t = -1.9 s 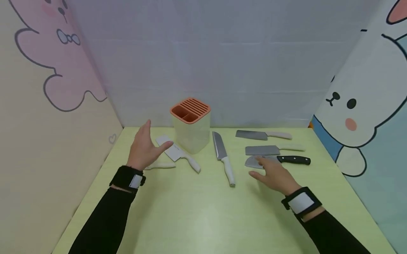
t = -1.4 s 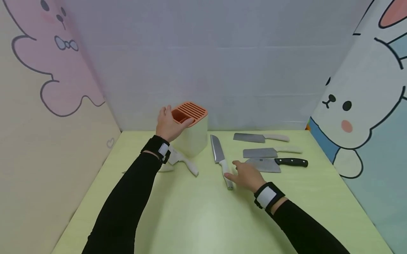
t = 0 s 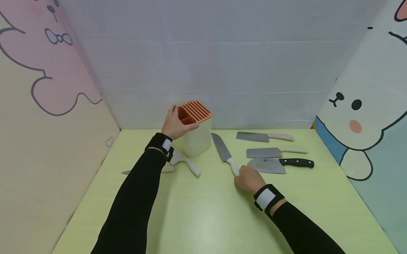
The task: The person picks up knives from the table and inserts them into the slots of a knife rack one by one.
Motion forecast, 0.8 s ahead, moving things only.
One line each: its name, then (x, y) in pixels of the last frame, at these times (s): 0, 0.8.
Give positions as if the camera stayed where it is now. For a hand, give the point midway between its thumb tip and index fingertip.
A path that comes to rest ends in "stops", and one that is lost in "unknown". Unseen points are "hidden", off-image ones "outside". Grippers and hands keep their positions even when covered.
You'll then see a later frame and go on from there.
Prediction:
right hand: (238, 177) (243, 165)

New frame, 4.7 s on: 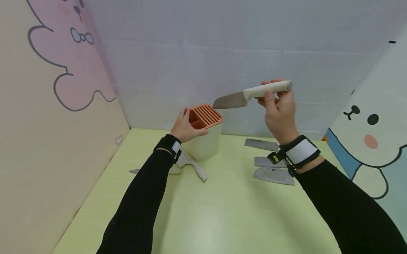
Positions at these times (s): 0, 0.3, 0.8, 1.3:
white-handled santoku knife: (251, 94) (242, 98) (231, 104) (217, 108)
right hand: (268, 86) (258, 90) (244, 97) (225, 100)

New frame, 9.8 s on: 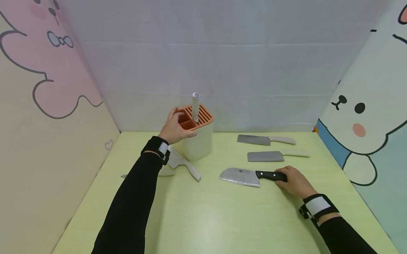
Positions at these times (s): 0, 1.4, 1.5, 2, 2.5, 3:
black-handled cleaver: (256, 176) (253, 171) (253, 170) (248, 170) (253, 168) (259, 155)
right hand: (274, 177) (276, 170) (276, 169) (269, 167) (271, 165) (277, 150)

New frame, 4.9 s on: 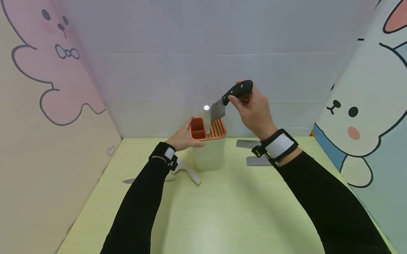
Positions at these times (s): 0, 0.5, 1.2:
black-handled cleaver: (226, 100) (221, 104) (215, 105)
right hand: (232, 92) (224, 95) (213, 104)

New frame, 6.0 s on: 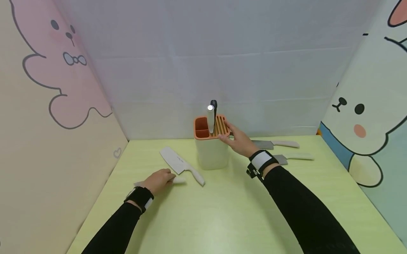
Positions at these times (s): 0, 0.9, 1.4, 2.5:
small white-handled paring knife: (162, 182) (199, 176) (223, 165) (245, 161)
left hand: (173, 181) (209, 179) (229, 169) (211, 149)
right hand: (221, 127) (235, 133) (234, 152) (245, 147)

